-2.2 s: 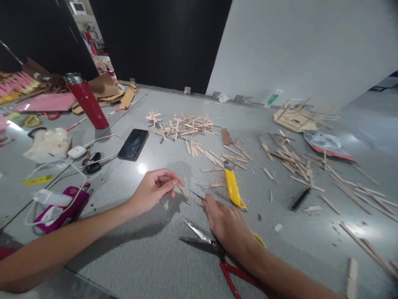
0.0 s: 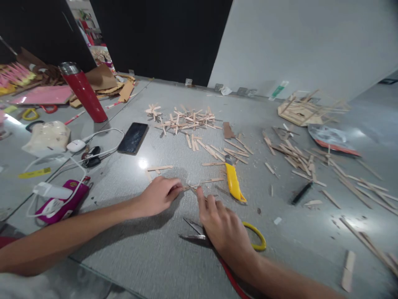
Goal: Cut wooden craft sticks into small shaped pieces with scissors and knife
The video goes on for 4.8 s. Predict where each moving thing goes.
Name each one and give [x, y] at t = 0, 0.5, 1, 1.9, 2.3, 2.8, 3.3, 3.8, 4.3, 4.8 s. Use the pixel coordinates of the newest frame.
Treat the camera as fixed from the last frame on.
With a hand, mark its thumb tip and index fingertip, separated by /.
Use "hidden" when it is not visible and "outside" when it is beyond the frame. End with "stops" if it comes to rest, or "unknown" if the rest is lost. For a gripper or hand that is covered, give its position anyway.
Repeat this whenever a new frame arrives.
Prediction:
slim gold craft knife: [201, 197] [201, 196] [213, 193] stops
thin wooden stick sliver: [189, 187] [189, 185] [189, 190] [179, 179] stops
left hand: [183, 187]/[178, 197] [183, 185]/[179, 194] [179, 190]/[176, 200] [149, 146]/[149, 138] unknown
right hand: [212, 207]/[198, 190] [212, 207]/[198, 189] [225, 200]/[218, 203] [223, 199]/[218, 199] [220, 198]/[215, 195] [214, 196]/[212, 191] [213, 197]/[212, 191] [211, 198]/[213, 192] [209, 201]/[211, 193] [215, 198]/[214, 194]

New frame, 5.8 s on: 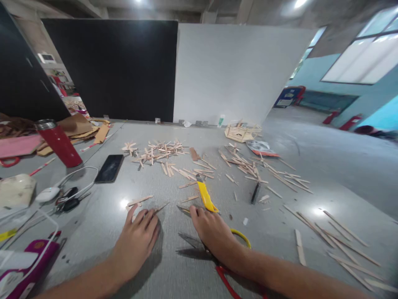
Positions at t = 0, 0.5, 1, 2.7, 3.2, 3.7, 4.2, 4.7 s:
right hand: [199, 217]/[193, 215] [199, 216]/[193, 215] [199, 215]/[192, 215] [262, 166]/[267, 161] [275, 171]/[281, 166] [274, 175]/[278, 173] [270, 176]/[274, 172] [265, 171]/[266, 168]

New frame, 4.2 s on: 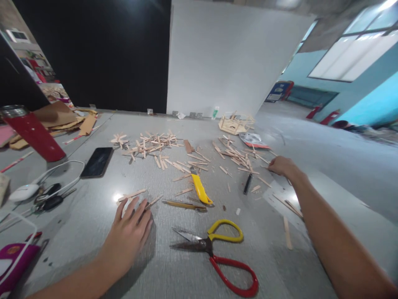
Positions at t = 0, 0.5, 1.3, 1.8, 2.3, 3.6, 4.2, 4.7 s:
flat wooden craft stick: hidden hidden [245, 156] [189, 187] [169, 215] [164, 212] [163, 213] [163, 209]
left hand: [150, 217]/[151, 213] [150, 216]/[152, 214] [150, 216]/[153, 213] [135, 215]/[157, 199] [154, 231]/[165, 228] [155, 230]/[165, 230] [153, 229]/[163, 230] [156, 228]/[164, 225]
right hand: [262, 167]/[265, 163] [256, 163]/[258, 159] [237, 151]/[238, 148] [186, 184]/[194, 179] [165, 215]/[173, 209] [188, 192]/[189, 198] unknown

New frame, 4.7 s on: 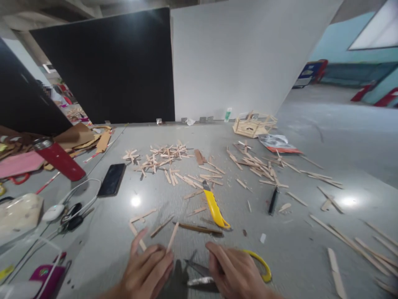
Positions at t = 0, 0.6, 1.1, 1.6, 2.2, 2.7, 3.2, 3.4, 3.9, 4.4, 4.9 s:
right hand: [213, 255]/[204, 251] [209, 256]/[199, 247] [211, 254]/[201, 249] [211, 255]/[201, 248] [211, 253]/[202, 249] [212, 255]/[202, 251] [212, 255]/[202, 251] [212, 256]/[202, 251] [212, 256]/[202, 250] [211, 255]/[202, 250] [213, 249]/[199, 235]

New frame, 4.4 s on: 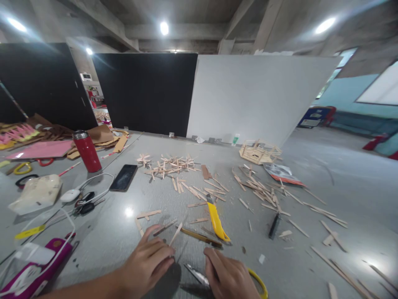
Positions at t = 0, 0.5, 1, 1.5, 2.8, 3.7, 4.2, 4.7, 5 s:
right hand: [211, 259]/[202, 254] [212, 257]/[200, 241] [212, 257]/[199, 243] [211, 256]/[199, 243] [212, 255]/[199, 242] [212, 256]/[200, 240] stops

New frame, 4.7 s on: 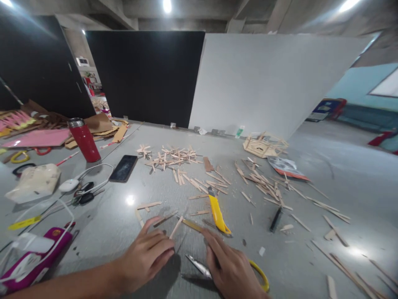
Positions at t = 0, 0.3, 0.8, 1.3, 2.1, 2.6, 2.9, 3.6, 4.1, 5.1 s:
red and yellow handled scissors: [219, 279] [219, 279] [219, 279] [219, 279] [239, 250] [250, 244] stops
yellow utility knife: [217, 213] [217, 213] [217, 213] [217, 213] [219, 203] [225, 195] [225, 195] [229, 193] [241, 196] [256, 201]
slim gold craft knife: [200, 228] [199, 224] [203, 225] [204, 224] [211, 206] [310, 234] stops
black pen: [276, 219] [276, 219] [276, 219] [276, 219] [276, 219] [271, 218] [260, 197] [256, 226] [258, 217] [228, 208]
flat wooden craft stick: [176, 228] [176, 227] [175, 220] [170, 217] [184, 259] [182, 245] [184, 253] [184, 255] [185, 255] [186, 252]
left hand: [169, 246]/[176, 250] [169, 246]/[177, 249] [162, 225]/[168, 228] [157, 217]/[161, 218] [175, 253]/[177, 261] [169, 249]/[168, 252] [163, 255]/[167, 261] [169, 264]/[169, 267] [170, 263]/[170, 265] [171, 256]/[171, 260]
right hand: [213, 248]/[200, 231] [212, 247]/[200, 230] [210, 247]/[200, 233] [210, 247]/[199, 234] [225, 225]/[213, 219] [267, 215]/[268, 208] [270, 207]/[271, 205] [245, 211]/[237, 199] [249, 201]/[247, 202] [220, 195]/[216, 194]

